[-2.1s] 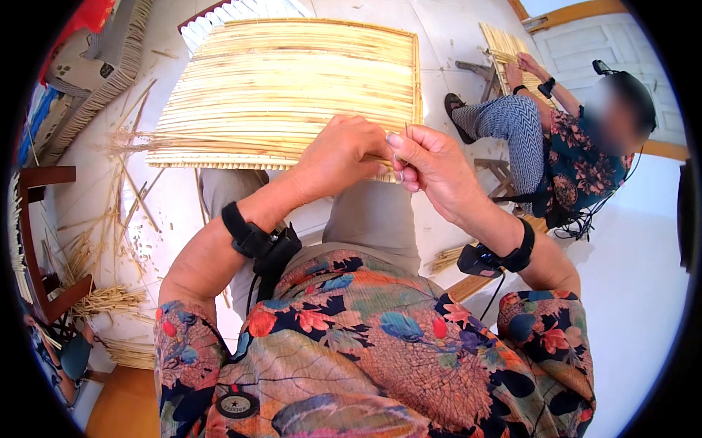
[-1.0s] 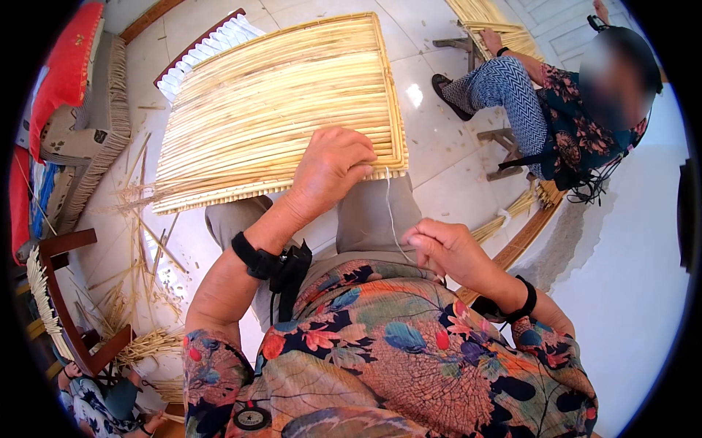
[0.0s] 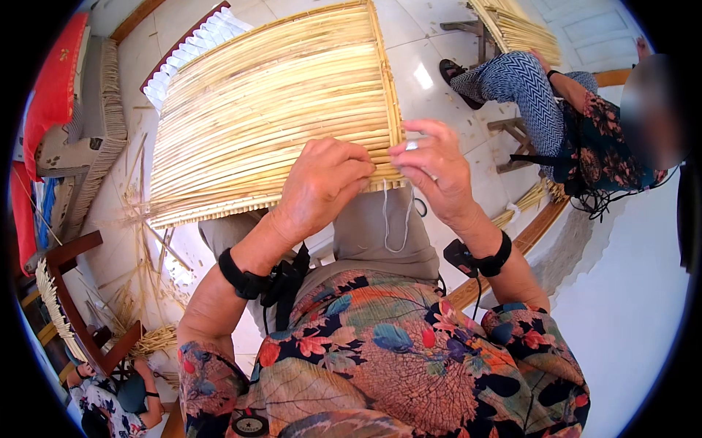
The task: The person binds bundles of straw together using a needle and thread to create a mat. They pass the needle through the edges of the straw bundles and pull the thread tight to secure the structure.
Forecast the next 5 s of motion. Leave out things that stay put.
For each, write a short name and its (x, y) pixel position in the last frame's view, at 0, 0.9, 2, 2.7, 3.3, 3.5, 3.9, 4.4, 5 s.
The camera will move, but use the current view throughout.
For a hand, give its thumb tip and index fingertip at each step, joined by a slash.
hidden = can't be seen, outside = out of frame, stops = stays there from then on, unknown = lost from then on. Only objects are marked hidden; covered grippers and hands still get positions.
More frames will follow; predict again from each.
straw mat: (280, 109) (284, 107) (288, 112) (283, 122) (278, 117) (279, 107) (286, 101) (290, 101) (295, 117)
needle with white thread: (393, 160) (412, 130) (420, 111) (401, 188) (399, 179) (408, 165) (417, 176) (459, 164) (457, 193)
left hand: (360, 184)/(368, 171) (349, 187)/(353, 174) (354, 200)/(363, 186) (362, 205)/(370, 192) (351, 198)/(361, 182) (347, 190)/(353, 176) (349, 179)/(356, 165) (344, 185)/(354, 173) (349, 197)/(362, 189)
right hand: (397, 166)/(397, 155) (415, 142)/(412, 132) (418, 115)/(405, 112) (409, 200)/(404, 185) (408, 191)/(399, 173) (414, 172)/(408, 156) (430, 175)/(420, 175) (464, 166)/(450, 158) (468, 196)/(458, 188)

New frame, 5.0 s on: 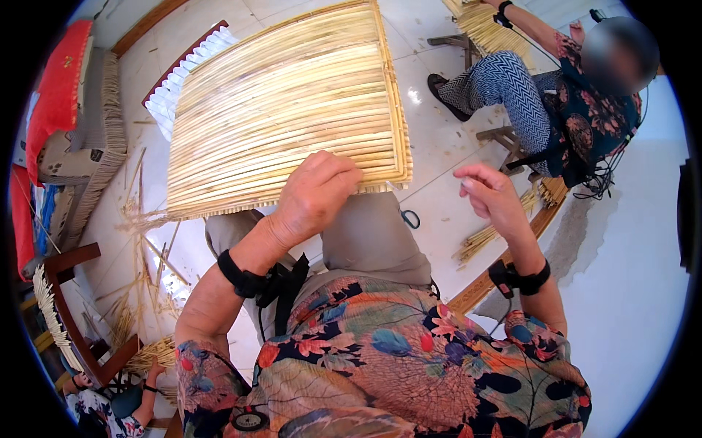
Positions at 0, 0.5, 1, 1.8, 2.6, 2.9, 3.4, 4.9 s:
straw mat: (292, 107) (290, 114) (278, 110) (273, 111) (273, 111) (280, 110) stops
needle with white thread: (455, 178) (396, 180) (483, 219) (567, 193) (545, 198) (404, 177) (397, 172) (399, 172)
left hand: (347, 186)/(360, 173) (350, 178)/(356, 167) (348, 168)/(354, 157) (347, 161)/(354, 150) (350, 175)/(357, 159) (351, 176)/(363, 158) (352, 176)/(361, 159) (356, 180)/(364, 166)
right hand: (466, 179)/(456, 174) (396, 180)/(390, 158) (490, 221)/(486, 224) (568, 201)/(567, 200) (576, 206)/(581, 148) (412, 186)/(406, 175) (406, 187)/(398, 169) (406, 183)/(401, 172)

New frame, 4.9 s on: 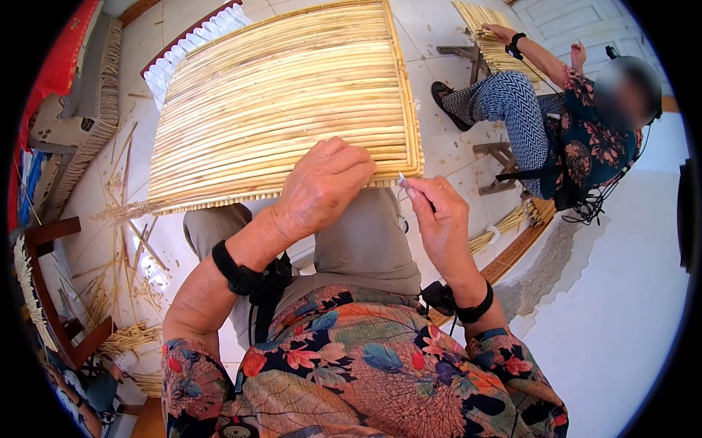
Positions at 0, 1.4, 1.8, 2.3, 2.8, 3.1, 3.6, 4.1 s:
straw mat: (287, 101) (278, 106) (280, 105) (274, 104) (266, 108) (268, 113) stops
needle with white thread: (403, 181) (408, 180) (402, 167) (397, 157) (394, 156) (402, 163) (387, 41) (398, 63)
right hand: (409, 193)/(405, 180) (414, 198)/(410, 190) (408, 186)/(406, 183) (403, 174)/(411, 176) (414, 143)/(425, 139) (400, 157)/(410, 154) (380, 34)/(374, 46) (423, 58)/(406, 55)

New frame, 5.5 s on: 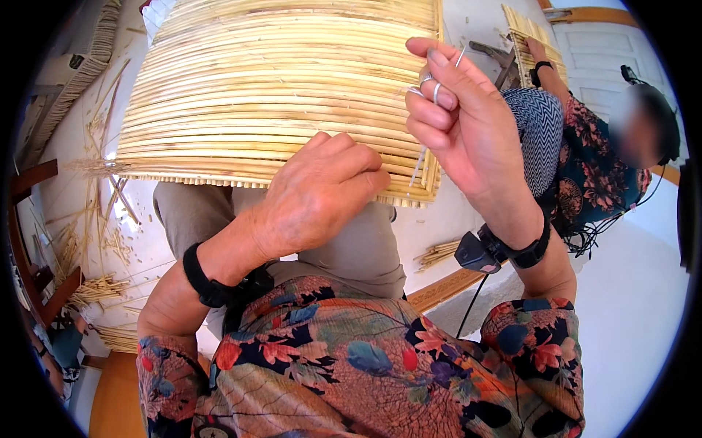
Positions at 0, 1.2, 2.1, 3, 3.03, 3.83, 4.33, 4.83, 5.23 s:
straw mat: (291, 85) (299, 98) (302, 103) (303, 99) (303, 99) (275, 84) (267, 73) (214, 82) (123, 95)
needle with white thread: (456, 61) (502, 116) (420, 192) (419, 191) (418, 191) (407, 181) (402, 166) (406, 147) (403, 126)
left hand: (361, 191)/(381, 181) (352, 205)/(366, 190) (351, 214)/(366, 196) (350, 217)/(365, 198) (349, 217)/(365, 197) (341, 195)/(360, 181) (326, 185)/(356, 163) (295, 171)/(328, 147) (243, 156)/(267, 120)
right hand: (437, 47)/(405, 39) (521, 114)/(507, 103) (453, 214)/(429, 197) (450, 222)/(428, 198) (449, 222)/(427, 198) (433, 195)/(426, 187) (422, 169)/(424, 167) (440, 160)/(414, 138) (478, 135)/(424, 102)

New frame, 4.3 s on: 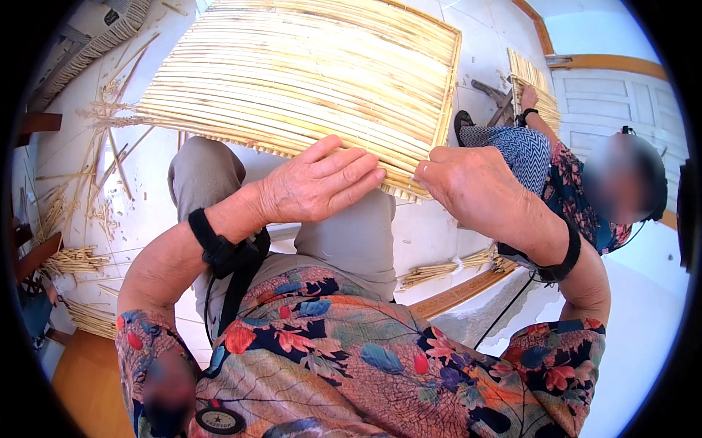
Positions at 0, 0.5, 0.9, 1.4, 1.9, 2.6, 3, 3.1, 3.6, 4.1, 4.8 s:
straw mat: (313, 74) (282, 66) (209, 42) (206, 7) (204, 10) (193, 31) (207, 26) (203, 24) (198, 23) (211, 25) (230, 30)
needle with white thread: (417, 178) (432, 158) (449, 136) (487, 88) (467, 103) (427, 143) (434, 144) (445, 145) (458, 137) (470, 149) (448, 150)
left hand: (346, 187)/(378, 170) (334, 164)/(373, 146) (310, 135)/(356, 107) (328, 75)/(393, 38) (348, 102)/(370, 51) (335, 143)/(357, 111) (340, 142)/(366, 111) (342, 139)/(368, 110) (350, 135)/(367, 103) (356, 144)/(376, 113) (352, 150)/(381, 127)
right hand: (434, 183)/(435, 181) (457, 173)/(440, 152) (497, 151)/(471, 121) (469, 155)/(480, 76) (471, 167)/(470, 98) (473, 158)/(437, 148) (475, 163)/(438, 146) (476, 155)/(451, 140) (495, 150)/(469, 134) (521, 151)/(482, 136) (505, 165)/(462, 148)

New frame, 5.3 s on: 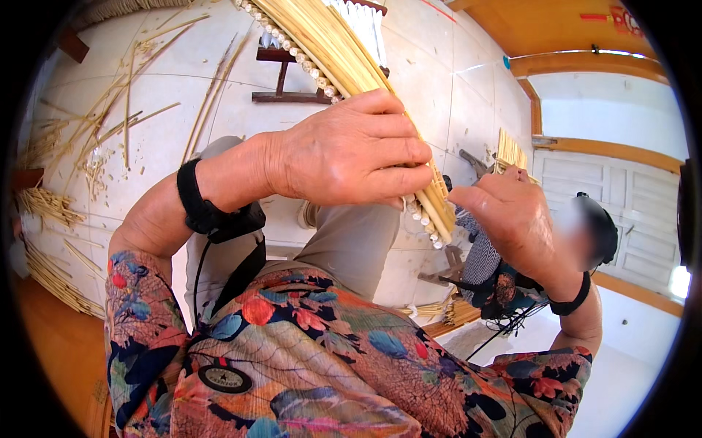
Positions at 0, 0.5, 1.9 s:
straw mat: (342, 60) (345, 69) (406, 59)
needle with white thread: (448, 197) (451, 199) (499, 165)
left hand: (397, 197)/(423, 176) (407, 208)/(422, 176) (452, 132)/(484, 111)
right hand: (479, 216)/(459, 200) (480, 213)/(466, 200) (471, 206)/(475, 203)

